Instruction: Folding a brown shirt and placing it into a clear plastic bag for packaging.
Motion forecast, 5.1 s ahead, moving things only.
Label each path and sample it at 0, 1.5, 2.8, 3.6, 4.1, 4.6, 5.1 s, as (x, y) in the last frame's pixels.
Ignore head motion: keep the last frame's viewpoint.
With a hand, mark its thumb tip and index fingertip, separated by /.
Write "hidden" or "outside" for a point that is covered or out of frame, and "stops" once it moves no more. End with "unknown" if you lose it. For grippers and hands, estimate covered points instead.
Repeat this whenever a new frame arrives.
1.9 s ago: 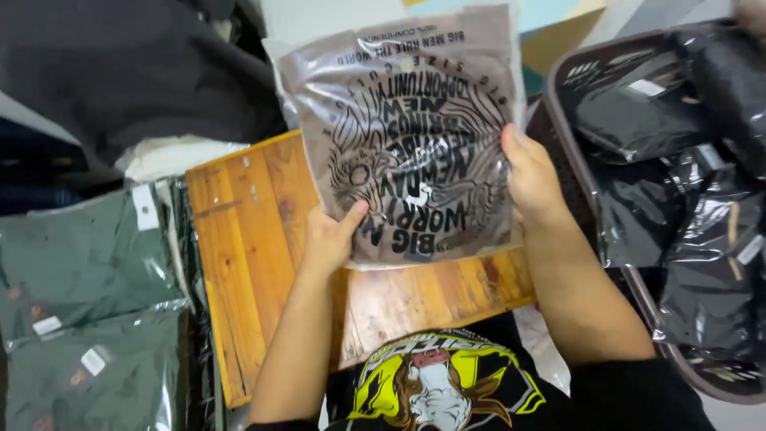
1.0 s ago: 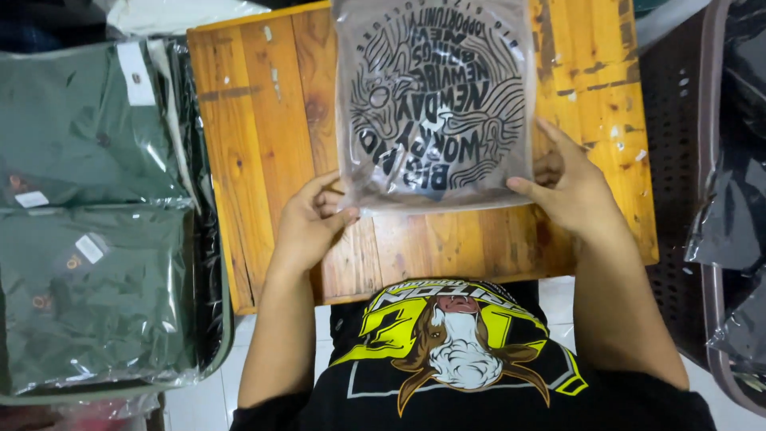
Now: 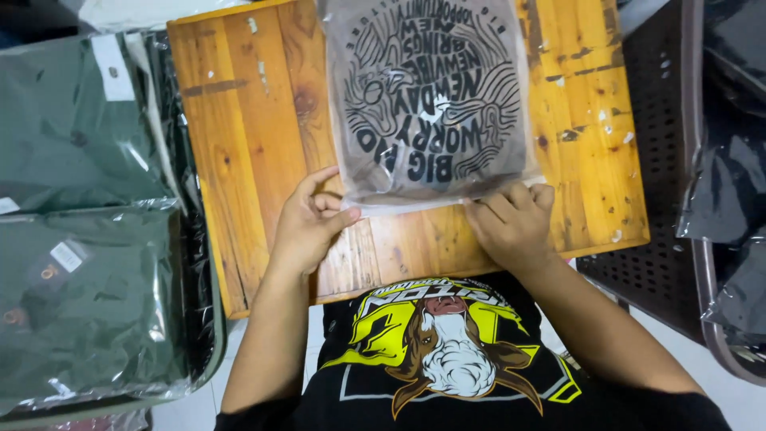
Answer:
frosted plastic zip bag with black print: (431, 98) (428, 99) (427, 91) (430, 78) (415, 87) (406, 149) (430, 141)
brown button-up shirt: (431, 96) (428, 96) (427, 89) (430, 78) (415, 87) (406, 149) (430, 141)
left hand: (357, 214)/(333, 170) (349, 211)/(326, 167) (403, 189)/(407, 190) (371, 122)/(335, 97) (389, 143)/(358, 113) (218, 90)/(295, 118) (343, 117)/(324, 114)
right hand: (462, 197)/(477, 212) (499, 181)/(511, 193) (494, 173)/(497, 173) (432, 183)/(429, 148) (442, 169)/(433, 141) (489, 170)/(495, 139) (544, 158)/(554, 145)

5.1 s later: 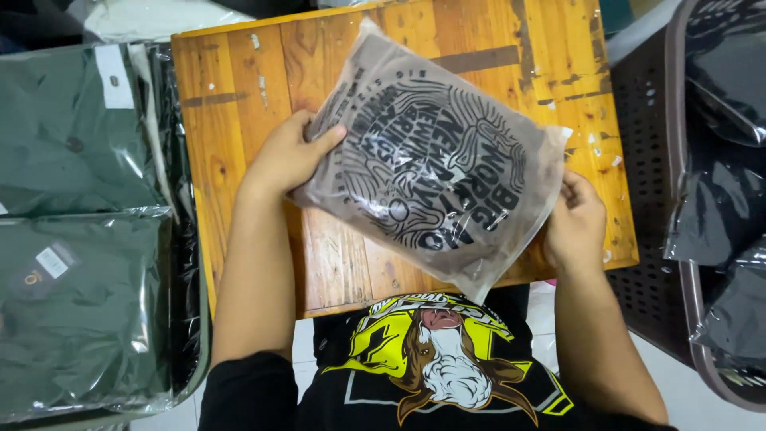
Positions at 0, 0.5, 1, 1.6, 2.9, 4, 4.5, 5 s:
frosted plastic zip bag with black print: (431, 162) (426, 191) (427, 198) (433, 182) (394, 144) (404, 146) (410, 151) (408, 154)
brown button-up shirt: (431, 162) (429, 191) (437, 198) (446, 184) (426, 149) (433, 147) (473, 155) (482, 156)
left hand: (347, 136)/(328, 131) (312, 144)/(322, 149) (304, 151)/(314, 168) (332, 150)/(296, 133) (447, 234)/(494, 208) (294, 164)/(292, 182) (285, 162)/(289, 180) (290, 145)/(268, 160)
right hand: (541, 182)/(551, 169) (507, 180)/(535, 148) (511, 178)/(538, 115) (538, 144)/(558, 105) (505, 156)/(519, 103) (517, 144)/(529, 106) (568, 146)/(575, 104) (573, 148)/(583, 116)

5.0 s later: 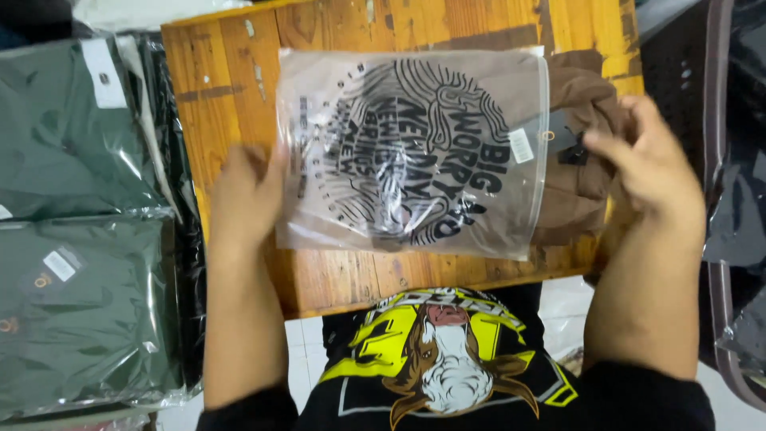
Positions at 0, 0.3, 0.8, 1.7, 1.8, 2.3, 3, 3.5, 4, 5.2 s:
frosted plastic zip bag with black print: (409, 152) (413, 159) (351, 158) (334, 139) (334, 140) (321, 137) (312, 164) (311, 175) (312, 201) (250, 216)
brown button-up shirt: (491, 150) (487, 154) (510, 144) (503, 118) (503, 119) (510, 129) (510, 138) (518, 153) (516, 161) (532, 89)
left hand: (282, 150)/(262, 164) (288, 92)/(287, 105) (218, 119)/(226, 135) (389, 219)/(387, 212) (388, 222)/(389, 210) (345, 240)/(343, 243) (373, 183)/(356, 138) (365, 137)/(344, 116) (369, 91)/(364, 94) (110, 218)/(103, 199)
right hand: (592, 140)/(605, 102) (577, 101)/(591, 96) (615, 100)/(629, 91) (591, 71)/(602, 86) (591, 71)/(602, 86) (603, 67)/(610, 59) (609, 77)/(622, 50) (621, 94)/(637, 68) (617, 110)/(631, 77) (376, 263)/(367, 214)

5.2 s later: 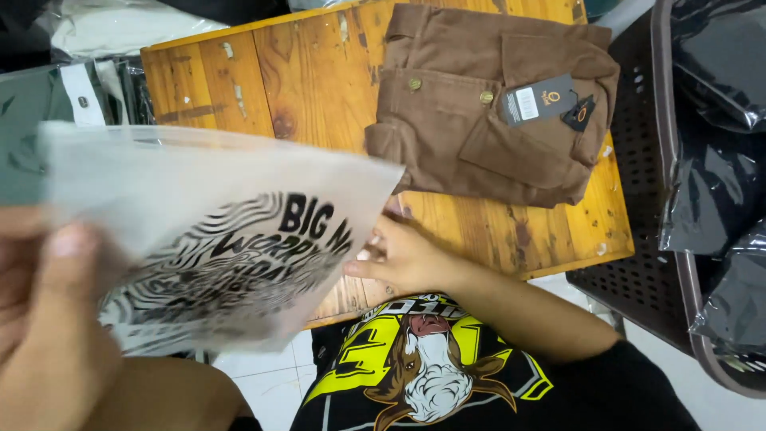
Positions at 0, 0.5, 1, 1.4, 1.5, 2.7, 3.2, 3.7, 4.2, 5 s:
frosted plastic zip bag with black print: (221, 233) (310, 167) (319, 169) (290, 202) (288, 215) outside outside (31, 408) hidden hidden
brown button-up shirt: (493, 105) (493, 105) (493, 105) (493, 105) (493, 105) (493, 105) (493, 105) (493, 105) (493, 105) (414, 153)
left hand: (70, 242)/(62, 223) (182, 208)/(188, 199) (210, 218)/(165, 187) (222, 269)/(191, 236) (189, 279)/(182, 275) outside (103, 389)/(89, 408) outside (371, 312)/(341, 267) (372, 283)/(357, 202)
right hand: (354, 274)/(343, 226) (412, 176)/(399, 165) (439, 171)/(451, 98) (414, 204)/(402, 178) (410, 193)/(401, 179) (174, 370)/(126, 352) (152, 371)/(121, 354) (227, 323)/(193, 305) (565, 184)/(576, 163) (508, 194)/(544, 155)

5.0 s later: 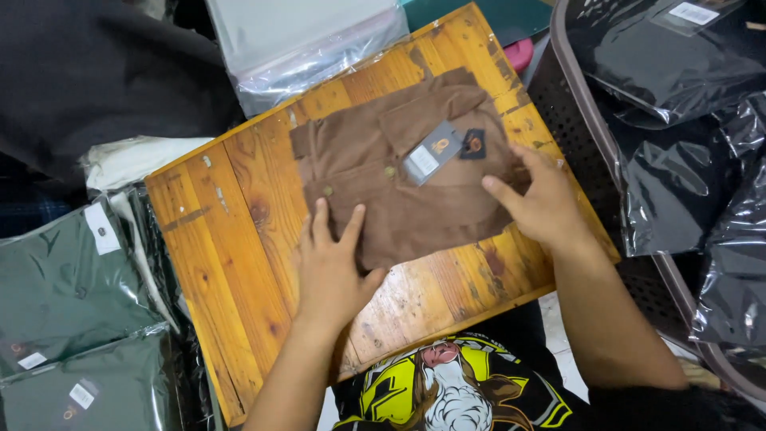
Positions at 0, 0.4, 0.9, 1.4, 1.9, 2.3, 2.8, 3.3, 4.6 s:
brown button-up shirt: (405, 168) (354, 189) (354, 195) (356, 196) (363, 199) (367, 198) (362, 200) (349, 193) (346, 217)
left hand: (384, 276)/(361, 209) (433, 262)/(407, 196) (305, 209)/(318, 191) (413, 293)/(389, 212) (385, 288)/(384, 227) (397, 293)/(382, 212) (383, 260)/(355, 203) (332, 231)/(305, 212) (214, 300)/(194, 287)
right hand: (484, 184)/(511, 148) (436, 254)/(436, 245) (459, 223)/(463, 195) (455, 198)/(461, 170) (449, 189)/(452, 159) (435, 189)/(450, 143) (432, 173)/(413, 135) (345, 256)/(316, 182) (508, 164)/(501, 116)

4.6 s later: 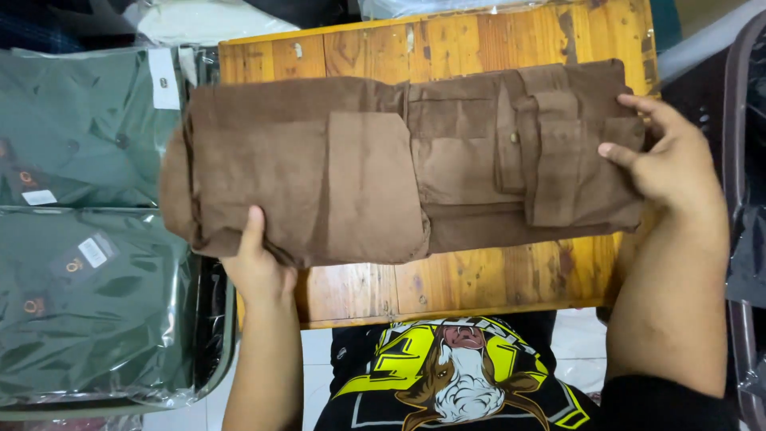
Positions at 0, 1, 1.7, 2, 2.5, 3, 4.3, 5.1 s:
brown button-up shirt: (407, 165) (411, 168) (413, 169) (468, 166) (482, 159) (490, 163) (449, 164) (393, 163)
left hand: (254, 217)/(231, 197) (349, 205)/(312, 178) (571, 215)/(555, 143) (637, 228)/(709, 155) (466, 238)/(458, 169) (458, 229)/(468, 173) (250, 200)/(215, 178) (259, 174)/(228, 110)
right hand: (608, 156)/(623, 101) (491, 175)/(561, 124) (616, 165)/(609, 148) (754, 218)/(745, 141) (741, 171)/outside (739, 199)/outside (395, 194)/(403, 135) (394, 225)/(397, 138)

